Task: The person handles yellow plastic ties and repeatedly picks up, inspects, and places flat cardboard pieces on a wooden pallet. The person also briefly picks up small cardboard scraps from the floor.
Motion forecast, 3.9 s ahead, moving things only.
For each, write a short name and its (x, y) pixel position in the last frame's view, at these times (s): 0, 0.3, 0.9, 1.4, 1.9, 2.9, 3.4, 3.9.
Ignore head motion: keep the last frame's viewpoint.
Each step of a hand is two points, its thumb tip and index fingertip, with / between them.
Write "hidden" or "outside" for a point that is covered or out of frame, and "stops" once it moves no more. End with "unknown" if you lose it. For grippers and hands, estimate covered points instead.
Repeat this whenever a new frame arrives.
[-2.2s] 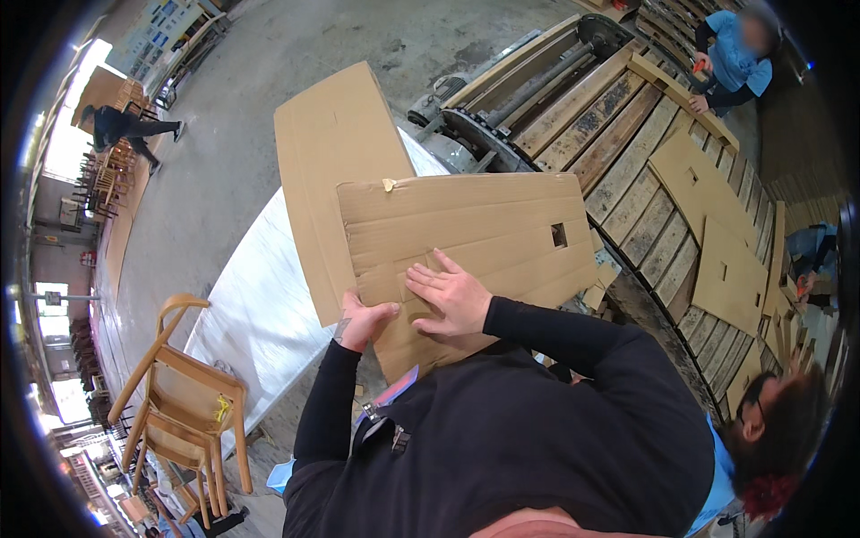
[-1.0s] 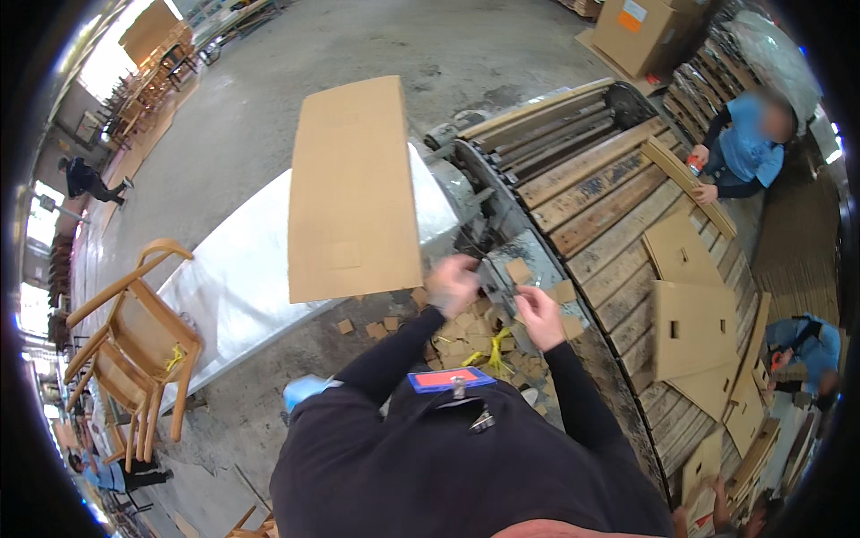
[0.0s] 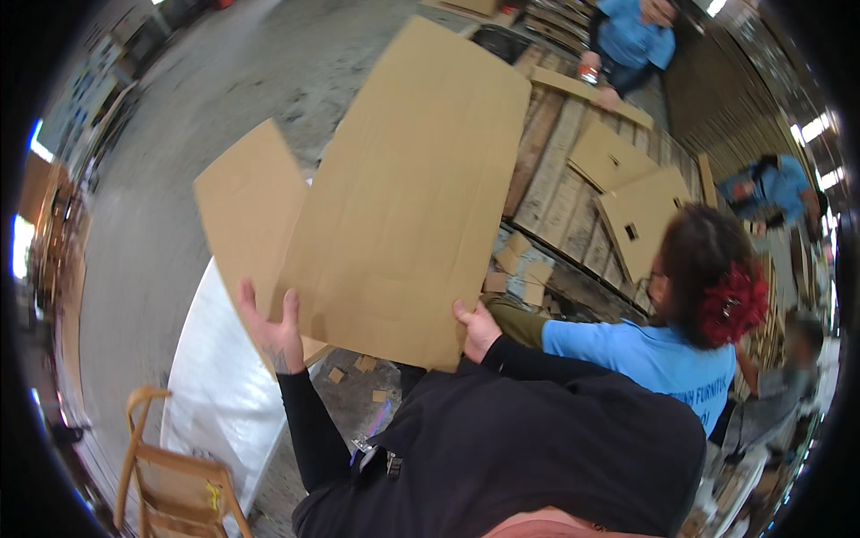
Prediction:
flat cardboard sheets with square cutouts: (410, 202) (471, 236) (454, 247) (443, 251) (457, 240) (674, 224) (667, 218) (667, 218)
flat cardboard sheets with square cutouts: (249, 215) (249, 215) (249, 215) (249, 215) (249, 215) (249, 215) (274, 253) (280, 253)
left hand: (295, 297)/(258, 283) (403, 310)/(384, 296) (376, 329)/(356, 314) (388, 324)/(372, 305) (401, 308)/(387, 292) (573, 294)/(563, 267) (269, 336)/(272, 354) (251, 345)/(244, 357)
right hand: (451, 299)/(445, 290) (437, 306)/(426, 308) (491, 221)/(503, 217) (499, 214)/(510, 217) (422, 263)/(421, 248) (628, 226)/(636, 217) (344, 278)/(364, 264) (370, 279)/(363, 284)

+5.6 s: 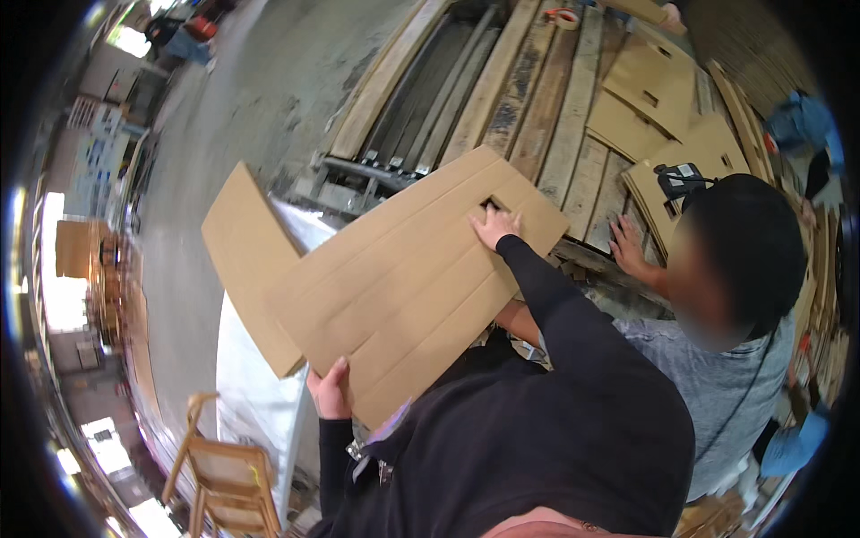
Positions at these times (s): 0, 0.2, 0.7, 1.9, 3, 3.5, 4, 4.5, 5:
flat cardboard sheets with square cutouts: (410, 276) (409, 284) (411, 275) (617, 139) stops
flat cardboard sheets with square cutouts: (249, 262) (249, 262) (249, 262) (249, 262) (249, 277) (380, 272) (410, 269) (400, 257) (402, 260)
left hand: (342, 363)/(329, 349) (340, 356)/(330, 344) (340, 344)/(330, 332) (418, 271)/(416, 261) (245, 346)/(246, 355) (290, 338)/(308, 323) (331, 336)/(320, 325) stops
right hand: (469, 218)/(491, 201) (432, 229)/(438, 203) (357, 357)/(358, 329) (428, 274)/(426, 258) (314, 295)/(315, 304) (398, 325)/(388, 322) (462, 233)/(474, 231) (454, 208)/(472, 204) (457, 207)/(472, 204)

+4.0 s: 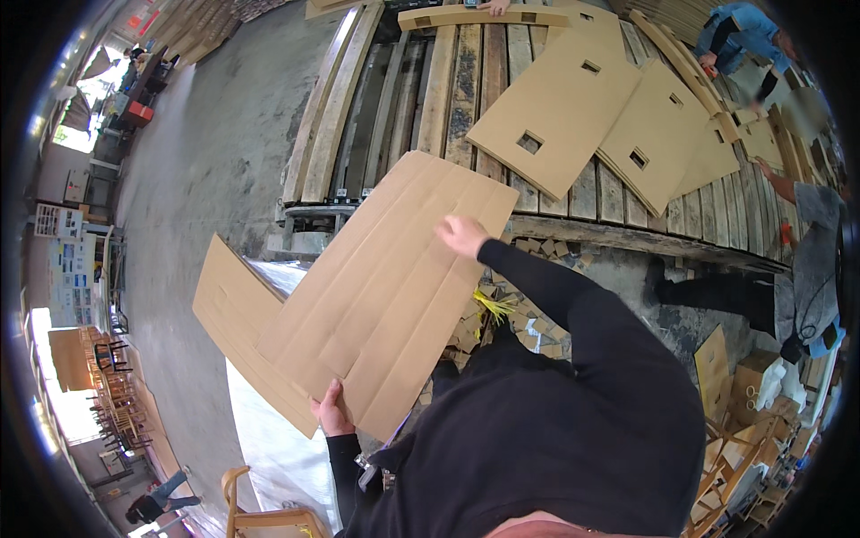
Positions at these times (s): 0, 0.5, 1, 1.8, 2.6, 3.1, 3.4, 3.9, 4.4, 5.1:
flat cardboard sheets with square cutouts: (390, 289) (378, 282) (381, 285) (381, 281) (337, 316) (339, 313) (295, 263) (423, 83) (522, 116) (522, 116)
flat cardboard sheets with square cutouts: (235, 309) (235, 309) (235, 309) (235, 309) (235, 309) (235, 309) (235, 309) (235, 309) (235, 309) (266, 338)
left hand: (334, 381)/(321, 373) (333, 385)/(316, 378) (336, 385)/(318, 377) (329, 384)/(309, 374) (322, 372)/(309, 364) (312, 373)/(299, 362) (262, 353)/(252, 342) (361, 143)/(348, 136) (414, 276)/(412, 257) (289, 402)/(296, 409)
right hand: (432, 242)/(445, 237) (419, 222)/(436, 213) (421, 220)/(436, 214) (419, 216)/(441, 211) (335, 372)/(327, 347) (323, 371)/(312, 347) (389, 351)/(374, 326) (476, 362)/(461, 341) (434, 354)/(424, 345) (310, 343)/(324, 326)

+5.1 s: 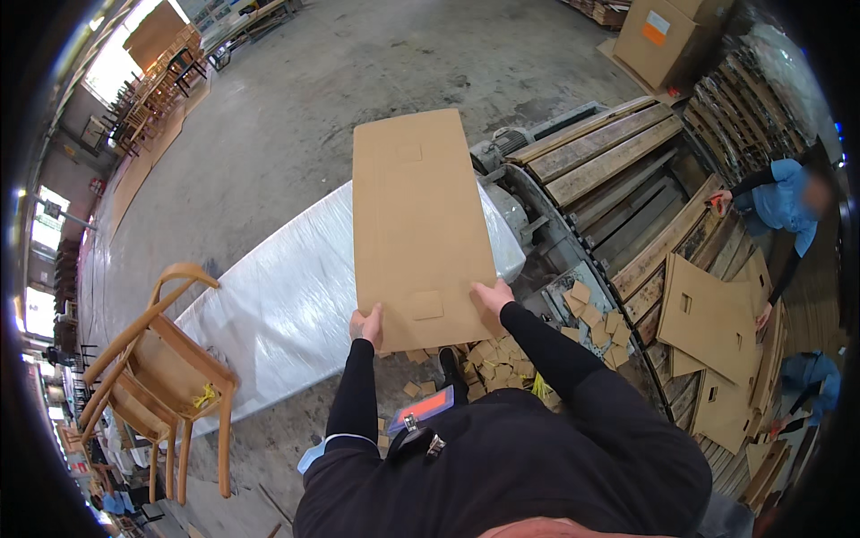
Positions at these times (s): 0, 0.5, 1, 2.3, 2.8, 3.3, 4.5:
flat cardboard sheets with square cutouts: (419, 231) (537, 242) (681, 349) (668, 331) (689, 325) (774, 364) (798, 416)
left hand: (380, 301)/(368, 310) (362, 287)/(347, 288) (495, 335)/(491, 324) (514, 338)/(505, 319) (519, 333)/(511, 305) (669, 321)/(670, 295) (700, 379)/(705, 361)
right hand: (472, 286)/(486, 283) (503, 327)/(489, 315) (552, 379)/(528, 375) (591, 315)/(605, 294) (527, 357)/(534, 342) (670, 334)/(678, 315) (690, 383)/(688, 382)

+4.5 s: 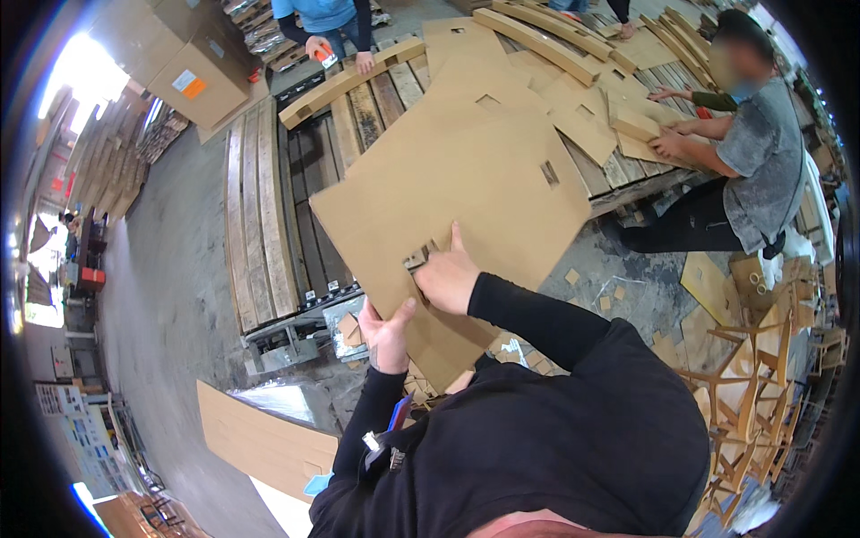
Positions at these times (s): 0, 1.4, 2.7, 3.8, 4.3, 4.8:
flat cardboard sheets with square cutouts: (457, 215) (505, 93) stops
flat cardboard sheets with square cutouts: (262, 444) (276, 438) (257, 330) (306, 318) (324, 291) (391, 276)
left hand: (412, 303)/(394, 282) (319, 496)/(331, 505) (283, 482)/(281, 489) (297, 451)/(303, 429) (306, 443)/(314, 424) (336, 386)/(347, 372)
right hand: (436, 287)/(437, 285) (312, 435)/(316, 419) (332, 430)/(324, 406) (343, 394)/(338, 375) (367, 395)/(360, 385) (433, 315)/(422, 315)

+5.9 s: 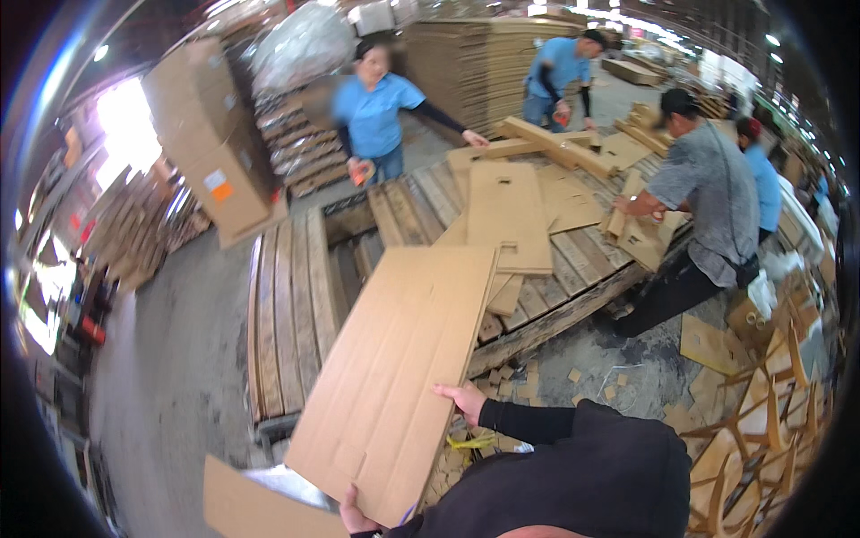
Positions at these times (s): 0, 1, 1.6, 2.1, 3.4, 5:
flat cardboard sheets with square cutouts: (396, 377) (348, 525) (355, 524) (345, 524) (343, 524) (338, 529)
left hand: (350, 488)/(362, 476) outside outside outside outside outside
right hand: (433, 389)/(429, 386) (396, 525)/(411, 536) (365, 474)/(366, 449) (355, 468)/(367, 450) (354, 459)/(363, 440) (359, 462)/(364, 452)

